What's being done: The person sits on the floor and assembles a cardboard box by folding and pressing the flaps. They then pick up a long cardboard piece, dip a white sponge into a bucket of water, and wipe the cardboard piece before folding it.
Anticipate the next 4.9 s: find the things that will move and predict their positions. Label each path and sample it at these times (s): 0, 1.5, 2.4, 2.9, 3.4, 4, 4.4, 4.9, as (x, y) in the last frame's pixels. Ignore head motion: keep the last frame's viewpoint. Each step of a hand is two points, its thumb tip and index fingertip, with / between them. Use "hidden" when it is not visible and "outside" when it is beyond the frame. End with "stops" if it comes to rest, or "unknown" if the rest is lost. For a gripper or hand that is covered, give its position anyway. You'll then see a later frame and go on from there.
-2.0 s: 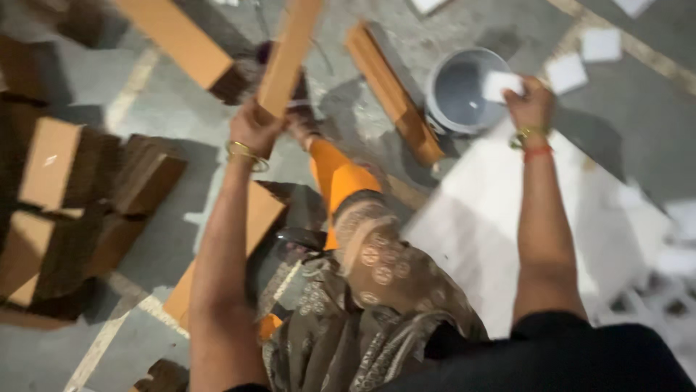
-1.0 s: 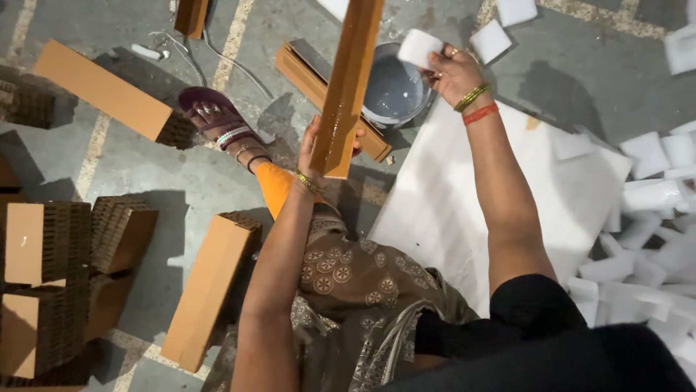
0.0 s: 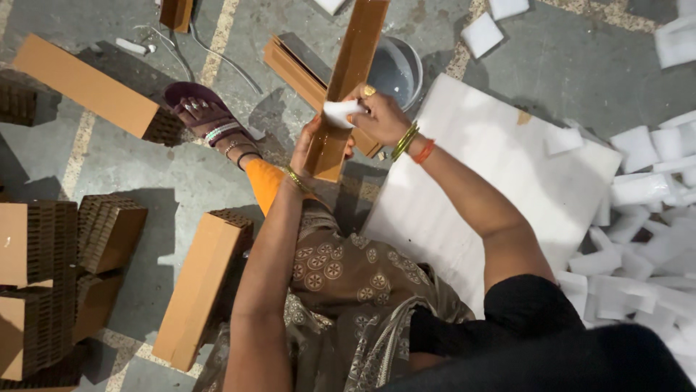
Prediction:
long brown folded cardboard strip: (348, 83) (300, 80) (304, 74) (284, 73) (288, 83) (284, 80) (251, 78) (193, 116)
white square sponge: (343, 112) (334, 161) (313, 128) (348, 127) (451, 88) (440, 92) (440, 92) hidden
left hand: (319, 118)/(343, 116) (307, 115)/(308, 101) (288, 113)/(317, 111) (283, 114)/(299, 104) (276, 116)/(297, 104) (260, 119)/(298, 110) (225, 113)/(258, 102) (153, 108)/(199, 93)
right hand: (354, 113)/(353, 100) (341, 160)/(336, 151) (320, 135)/(313, 120) (360, 136)/(356, 115) (445, 93)/(461, 84) (466, 90)/(480, 84) (359, 71)/(358, 60) (376, 82)/(374, 75)

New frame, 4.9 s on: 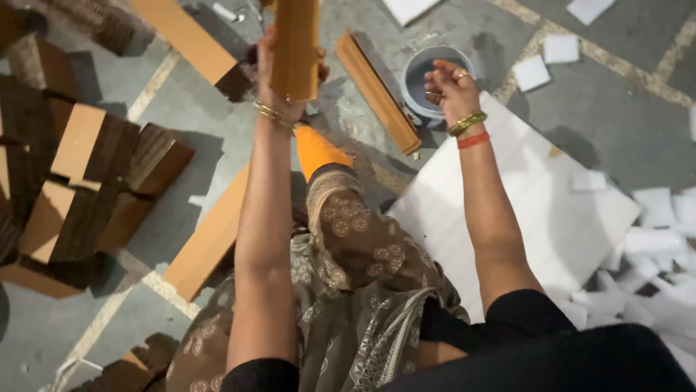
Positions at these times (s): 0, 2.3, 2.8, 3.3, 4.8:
long brown folded cardboard strip: (296, 46) (137, 313) (169, 244) (84, 239) (41, 306)
left hand: (271, 27)/(305, 29) (99, 350)/(141, 321) (124, 268)/(155, 249) (129, 242)/(121, 219) (62, 311)/(39, 293)

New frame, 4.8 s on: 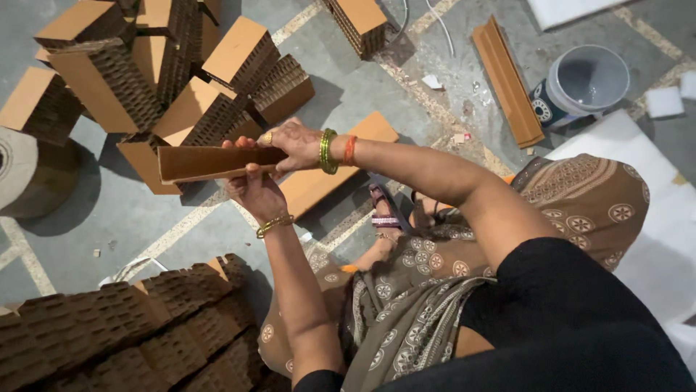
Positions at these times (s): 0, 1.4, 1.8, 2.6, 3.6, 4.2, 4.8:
long brown folded cardboard strip: (221, 162) (248, 170) (198, 167) (208, 175) (185, 172) (187, 199) (174, 192)
left hand: (253, 166)/(230, 147) (216, 190)/(198, 178) (272, 155)/(260, 141) (261, 171)/(241, 149) (282, 155)/(268, 152) (257, 159)/(247, 157) (261, 156)/(237, 145)
right hand: (276, 171)/(263, 149) (310, 173)/(278, 129) (289, 164)/(288, 147) (335, 171)/(302, 124) (322, 165)/(302, 134) (301, 157)/(285, 135) (286, 156)/(272, 134)

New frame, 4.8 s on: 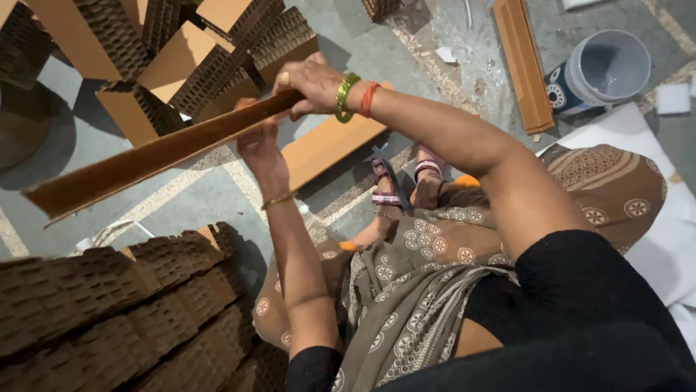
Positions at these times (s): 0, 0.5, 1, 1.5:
long brown folded cardboard strip: (169, 150) (231, 138) (207, 119) (248, 142)
left hand: (267, 119)/(240, 104) (237, 129)/(226, 128) (251, 142)/(201, 119) (206, 149)/(199, 143)
right hand: (293, 121)/(280, 95) (325, 108)/(320, 101) (283, 112)/(267, 97) (292, 129)/(281, 116)

